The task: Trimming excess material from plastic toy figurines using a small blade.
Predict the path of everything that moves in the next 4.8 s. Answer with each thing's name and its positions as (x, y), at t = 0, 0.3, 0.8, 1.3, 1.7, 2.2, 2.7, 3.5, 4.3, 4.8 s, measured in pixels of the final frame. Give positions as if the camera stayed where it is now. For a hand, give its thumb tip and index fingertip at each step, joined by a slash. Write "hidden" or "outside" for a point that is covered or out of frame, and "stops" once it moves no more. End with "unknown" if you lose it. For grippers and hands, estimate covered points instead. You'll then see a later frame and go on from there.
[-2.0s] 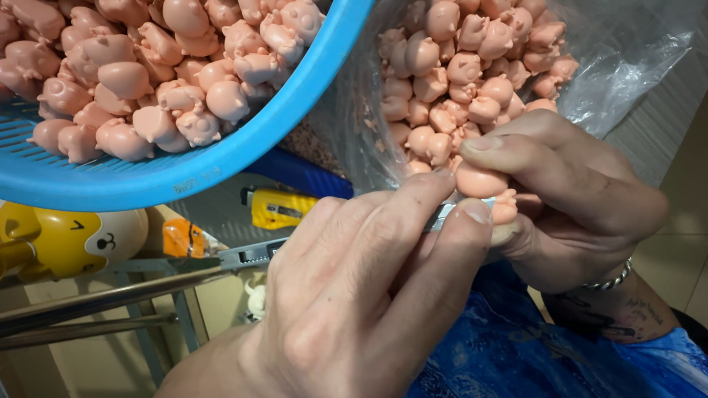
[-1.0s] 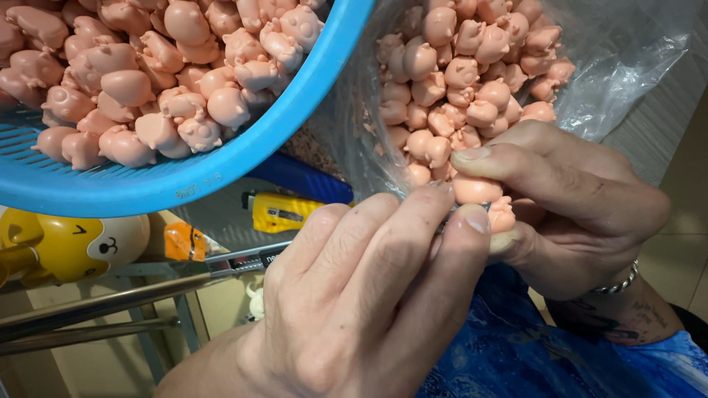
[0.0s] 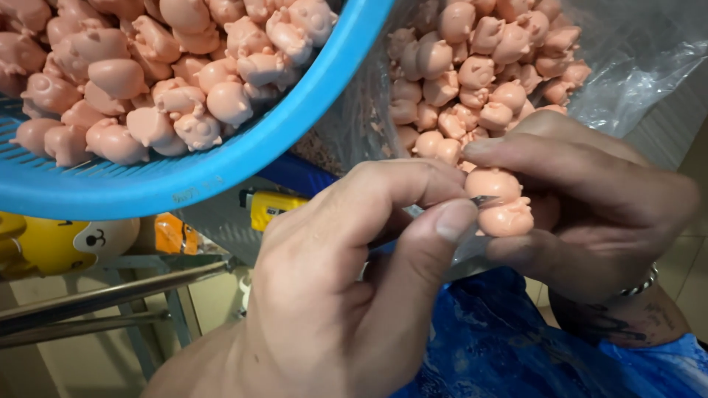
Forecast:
pink plastic animal figurine: (499, 202) (492, 196) (492, 197) (493, 199) (498, 201) (490, 203) (493, 200) hidden outside outside
blue-handled pointed craft knife: (412, 226) (390, 234) (388, 234) (387, 232) (383, 234) (402, 232) (390, 226) (497, 2) (419, 99) (408, 90)
left hand: (441, 230)/(448, 204) (429, 232)/(430, 201) (425, 232)/(420, 199) (414, 237)/(407, 201) (415, 241)/(408, 199) (415, 240)/(407, 196) (399, 237)/(391, 190) (506, 79)/(496, 25) (533, 46)/outside (513, 59)/outside
right hand: (486, 241)/(484, 157) (473, 232)/(480, 150) (477, 239)/(478, 150) (477, 230)/(478, 153) (481, 236)/(480, 151) (473, 248)/(472, 159) (477, 241)/(475, 156) (540, 94)/(542, 96) (609, 57)/outside (611, 49)/outside

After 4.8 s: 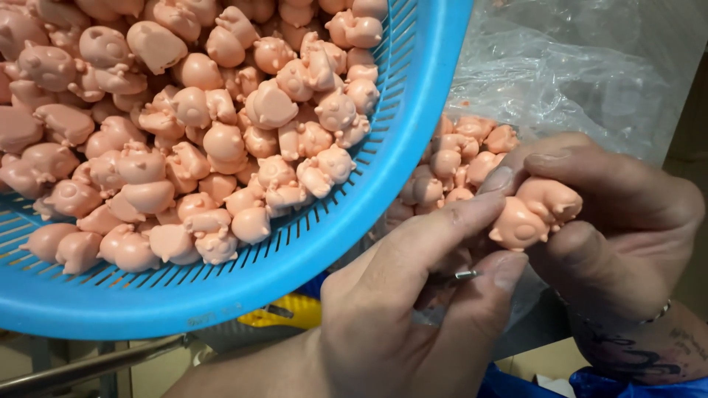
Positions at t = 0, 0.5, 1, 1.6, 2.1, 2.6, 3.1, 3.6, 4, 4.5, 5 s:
pink plastic animal figurine: (534, 213) (541, 211) (542, 189) (537, 192) (526, 212) (535, 210) (539, 210) (529, 212) (529, 211) (523, 213) (522, 206)
blue-handled pointed craft knife: (426, 286) (449, 270) (467, 268) (452, 264) (431, 272) (428, 274) (425, 297) stops
left hand: (502, 269)/(488, 207) (491, 264)/(492, 233) (511, 263)/(512, 235) (495, 265)/(500, 226) (483, 251)/(481, 219) (480, 250)/(473, 222) (491, 257)/(487, 239) (485, 251)/(482, 235) (483, 248)/(483, 237) (487, 252)/(490, 242) (481, 254)/(483, 242)
right hand: (561, 246)/(537, 162) (552, 233)/(553, 182) (584, 208)/(553, 132) (537, 232)/(563, 115) (526, 252)/(538, 190) (532, 231)/(565, 173) (533, 227)/(568, 179) (521, 226)/(553, 184) (523, 226)/(549, 184) (526, 231)/(537, 183) (513, 218)/(532, 172)

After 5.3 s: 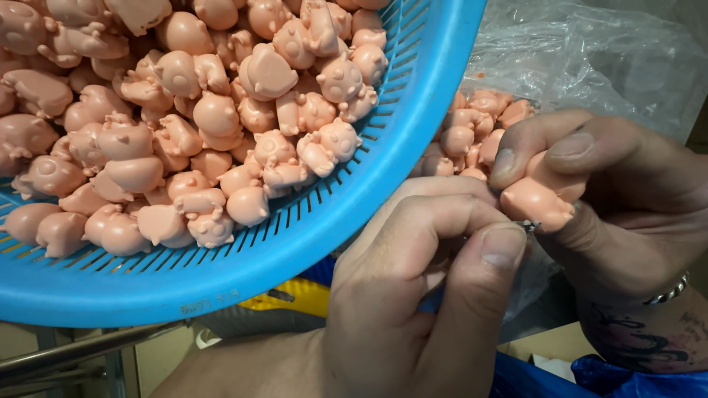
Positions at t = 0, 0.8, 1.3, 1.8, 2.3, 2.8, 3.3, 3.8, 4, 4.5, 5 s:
pink plastic animal figurine: (544, 195) (541, 194) (538, 195) (537, 195) (528, 195) (547, 173) (579, 203) (570, 205) (559, 205) (541, 202) (540, 207)
blue-handled pointed craft knife: (437, 290) (434, 295) (433, 294) (435, 293) (451, 300) (453, 301) (454, 286) (468, 290) (454, 268) (444, 256) (438, 256)
left hand: (504, 243)/(508, 235) (501, 246)/(506, 233) (496, 245)/(499, 231) (499, 242)/(501, 229) (524, 258)/(525, 243) (525, 265)/(530, 259) (520, 268)/(521, 246) (544, 270)/(543, 264) (537, 272)/(532, 264) (527, 267)/(522, 257) (525, 263)/(521, 249)
right hand: (534, 209)/(561, 160) (530, 209)/(554, 159) (528, 215)/(545, 162) (527, 212)/(541, 160) (515, 209)/(515, 180) (563, 214)/(542, 184) (581, 240)/(608, 113) (628, 207)/(562, 149) (646, 192)/(540, 150) (612, 195)/(521, 145) (608, 197)/(515, 148)

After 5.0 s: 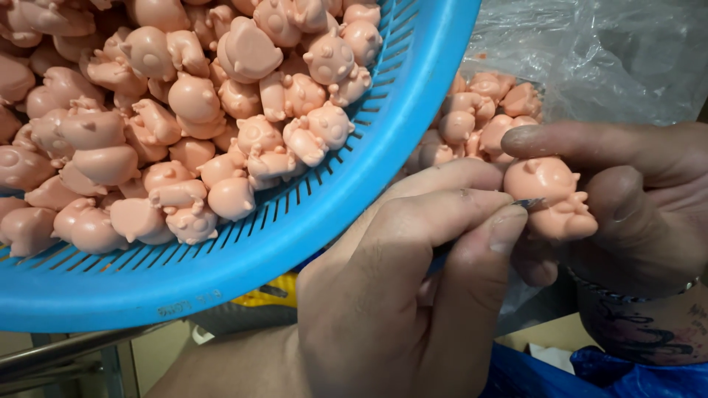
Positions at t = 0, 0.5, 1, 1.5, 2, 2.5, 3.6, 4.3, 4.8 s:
pink plastic animal figurine: (550, 199) (543, 200) (541, 200) (542, 198) (539, 201) (545, 200) (556, 198) (580, 179) (586, 183)
gray snap-off utility knife: hidden hidden hidden hidden hidden hidden hidden (491, 252) (511, 256)
blue-handled pointed craft knife: (441, 253) (440, 251) (441, 257) (443, 258) (445, 261) (458, 265) (467, 260) hidden hidden
left hand: (536, 262)/(533, 246) (530, 253)/(532, 237) (519, 245)/(521, 227) (514, 234)/(521, 215) (511, 237)/(526, 211) (533, 240)/(537, 214) (527, 236)/(527, 213) (577, 242)/(543, 176) (580, 238)/(585, 224)
right hand: (628, 188)/(523, 136) (612, 191)/(514, 145) (600, 191)/(517, 145) (597, 179)/(512, 149) (590, 181)/(510, 154) (597, 189)/(518, 155) (627, 181)/(521, 148) (624, 224)/(552, 124) (629, 233)/(562, 127)

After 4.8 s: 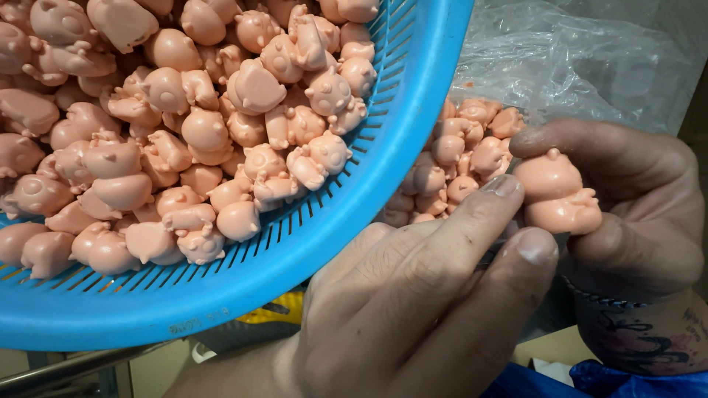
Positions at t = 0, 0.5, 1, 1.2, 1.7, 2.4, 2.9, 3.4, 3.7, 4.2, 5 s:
pink plastic animal figurine: (555, 193) (553, 196) (550, 200) (550, 202) (557, 205) (553, 216) (546, 219) (543, 218) (544, 218) (545, 209) (538, 210)
gray snap-off utility knife: (481, 262) (483, 264) (484, 266) (483, 266) (482, 269) (475, 271) (471, 275) (470, 273) (471, 273) (467, 270) (462, 271)
left hand: (541, 244)/(542, 231) (537, 245)/(544, 232) (539, 247)/(545, 239) (544, 246)/(544, 238) (548, 254)/(550, 236) (539, 248)/(545, 240) (541, 250)/(541, 242) (542, 257)/(539, 243) (542, 259)/(539, 245) (538, 266)/(537, 245) (544, 258)/(536, 243)
right hand: (593, 239)/(533, 142) (584, 245)/(534, 142) (574, 247)/(531, 147) (567, 246)/(530, 153) (569, 256)/(547, 150) (551, 267)/(552, 168) (552, 266)/(538, 173) (543, 268)/(535, 177) (540, 268)/(538, 177) (559, 252)/(542, 148) (547, 252)/(529, 162)

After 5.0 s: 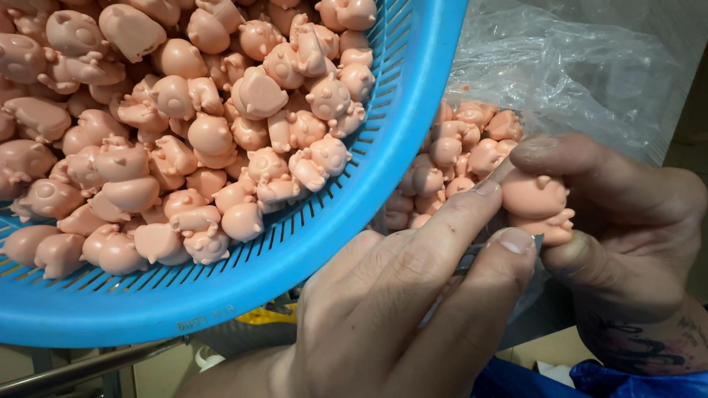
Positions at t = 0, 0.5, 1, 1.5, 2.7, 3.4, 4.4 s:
pink plastic animal figurine: (537, 207) (538, 208) (535, 210) (537, 217) (530, 215) (532, 229) hidden
gray snap-off utility knife: (462, 263) (461, 262) (461, 263) (462, 263) (452, 266) (451, 259) (527, 360)
left hand: (542, 250)/(534, 235) (529, 254)/(532, 234) (542, 259)/(531, 238) (526, 247)/(529, 227) (521, 261)/(517, 233) (517, 235)/(511, 224) (589, 347)/(606, 344)
right hand: (545, 247)/(526, 160) (548, 249)/(526, 161) (547, 251)/(523, 159) (545, 261)/(522, 168) (545, 256)/(520, 166) (552, 265)/(509, 180) (544, 201)/(514, 206)

